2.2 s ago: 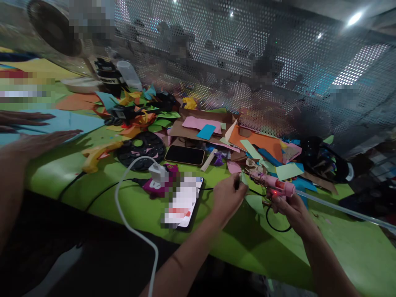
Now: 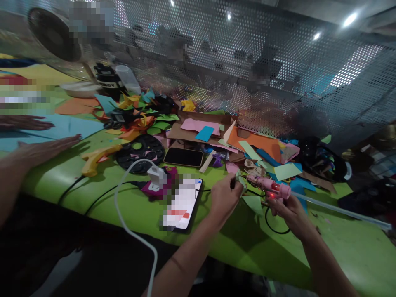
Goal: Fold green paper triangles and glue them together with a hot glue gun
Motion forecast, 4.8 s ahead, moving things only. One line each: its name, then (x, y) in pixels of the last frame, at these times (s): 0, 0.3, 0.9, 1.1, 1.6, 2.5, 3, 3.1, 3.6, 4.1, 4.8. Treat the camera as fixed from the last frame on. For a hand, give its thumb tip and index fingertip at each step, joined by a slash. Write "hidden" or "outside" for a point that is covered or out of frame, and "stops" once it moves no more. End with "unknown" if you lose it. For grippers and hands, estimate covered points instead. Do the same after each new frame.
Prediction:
pink hot glue gun: (271, 187) (271, 189) (271, 190) (272, 190) (272, 191) stops
left hand: (236, 183)/(234, 189) (236, 183)/(233, 189) (235, 182)/(231, 188) (235, 182)/(231, 187) (234, 180)/(229, 187) (233, 180)/(227, 186) stops
right hand: (268, 197)/(269, 204) (267, 198)/(270, 206) (269, 199)/(271, 207) (269, 200)/(271, 207) (269, 202)/(272, 211) (271, 204)/(272, 211) (272, 205)/(279, 217) (272, 205)/(279, 217) (272, 205)/(277, 215) (272, 204)/(279, 218) (272, 204)/(277, 216)

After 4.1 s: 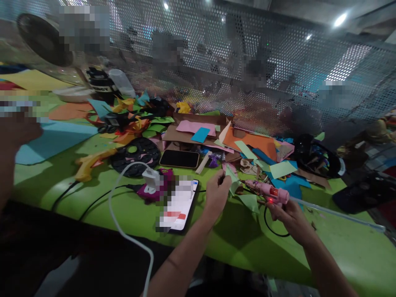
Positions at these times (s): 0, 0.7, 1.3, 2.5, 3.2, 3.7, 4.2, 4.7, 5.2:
pink hot glue gun: (269, 191) (268, 191) (269, 190) (319, 209) stops
light green paper triangle: (233, 180) (232, 180) (233, 181) (234, 174) (236, 174) (240, 175) (242, 179) stops
light green paper triangle: (250, 201) (250, 201) (250, 201) (250, 201) (251, 206) (247, 188) stops
left hand: (228, 178)/(223, 185) (227, 177)/(221, 184) (229, 178)/(222, 184) (230, 173)/(229, 181) (231, 174)/(234, 180) (238, 177)/(238, 179) (243, 180)/(243, 184) stops
right hand: (266, 202)/(274, 215) (266, 202)/(272, 213) (266, 202)/(273, 213) (322, 206)/(328, 222) (259, 203)/(258, 204) (251, 183)/(255, 179) (251, 179)/(256, 182) stops

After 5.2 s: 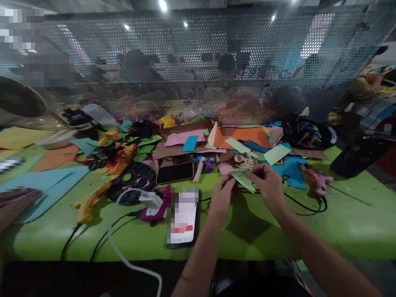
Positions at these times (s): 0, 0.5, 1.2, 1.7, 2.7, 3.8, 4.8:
light green paper triangle: (238, 174) (238, 174) (240, 173) (238, 173) (239, 177) (243, 181) (244, 181)
light green paper triangle: (246, 182) (246, 181) (246, 183) (246, 184) (248, 187) (251, 192) (253, 191)

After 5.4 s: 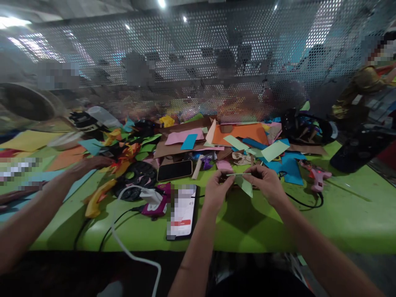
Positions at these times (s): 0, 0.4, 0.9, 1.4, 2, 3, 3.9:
light green paper triangle: (246, 186) (247, 186) (247, 185) (247, 186) (245, 187) (240, 184) (241, 179)

